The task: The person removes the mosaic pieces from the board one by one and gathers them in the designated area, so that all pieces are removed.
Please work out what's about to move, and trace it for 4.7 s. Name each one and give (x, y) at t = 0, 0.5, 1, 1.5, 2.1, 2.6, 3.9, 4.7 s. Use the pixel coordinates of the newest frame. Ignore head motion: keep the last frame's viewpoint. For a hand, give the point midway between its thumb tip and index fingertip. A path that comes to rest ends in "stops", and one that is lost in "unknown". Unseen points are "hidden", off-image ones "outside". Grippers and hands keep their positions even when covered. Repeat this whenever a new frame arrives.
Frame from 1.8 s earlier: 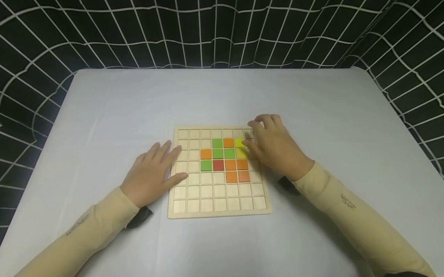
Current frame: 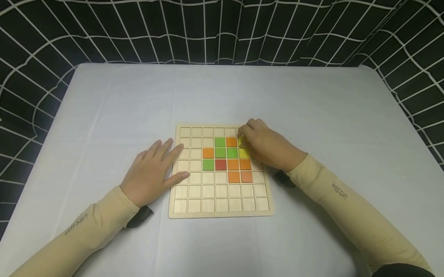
yellow square mosaic tile: (241, 142) (242, 141) (245, 139) (262, 140) (276, 144) (277, 144) hidden hidden
right hand: (248, 140) (247, 141) (249, 139) (269, 143) (284, 147) (287, 149) (260, 142) (235, 143)

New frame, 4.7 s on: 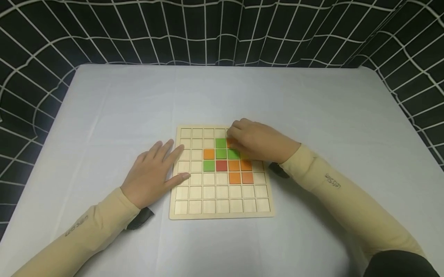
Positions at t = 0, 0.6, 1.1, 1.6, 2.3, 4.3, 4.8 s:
orange square mosaic tile: (230, 143) (229, 143) (229, 143) hidden hidden (277, 141) (289, 141)
right hand: (236, 144) (235, 143) (233, 142) (237, 146) (238, 147) (283, 145) (296, 143)

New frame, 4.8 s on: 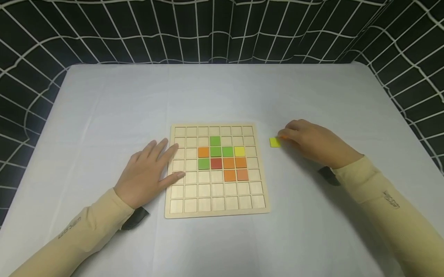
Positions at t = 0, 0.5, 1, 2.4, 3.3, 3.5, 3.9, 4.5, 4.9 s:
right hand: (289, 140) (294, 140) (297, 145) (266, 137) (231, 141) (226, 140) (222, 141) (220, 143) (220, 146)

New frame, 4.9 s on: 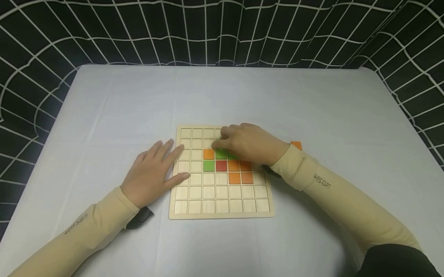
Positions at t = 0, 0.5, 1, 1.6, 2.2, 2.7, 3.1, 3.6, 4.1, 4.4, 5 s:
green square mosaic tile: hidden hidden hidden (230, 143) (253, 139) (270, 137) (281, 138) (299, 140) (309, 143) (313, 143) (311, 146)
right hand: (226, 148) (227, 147) (227, 145) (237, 143) (259, 142) (276, 141) (289, 141) (304, 145) (314, 146) (318, 146) (320, 150)

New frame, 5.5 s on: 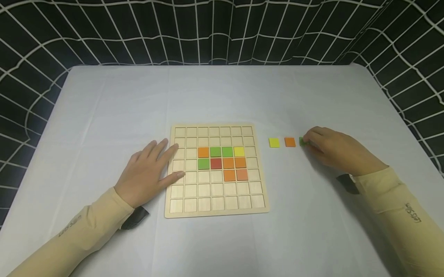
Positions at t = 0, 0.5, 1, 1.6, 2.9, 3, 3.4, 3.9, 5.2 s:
yellow square mosaic tile: (239, 152) (239, 152) (239, 152) (239, 152) (239, 152) (239, 152) (238, 152) (239, 151) (252, 148)
right hand: (312, 146) (302, 141) (284, 140) (255, 149) (246, 153) (245, 153) (244, 155) (247, 157) (256, 152)

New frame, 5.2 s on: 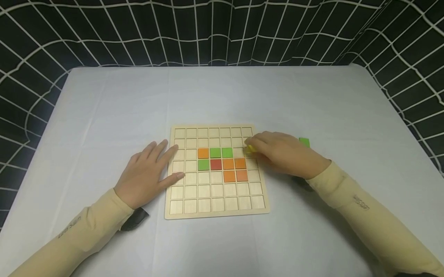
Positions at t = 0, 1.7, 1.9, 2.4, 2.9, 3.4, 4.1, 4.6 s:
yellow square mosaic tile: (251, 148) (275, 156) (275, 156) (275, 156) (275, 156) hidden hidden hidden
right hand: (255, 152) (285, 163) (285, 163) (284, 163) (284, 163) (276, 158) (251, 163) (244, 167)

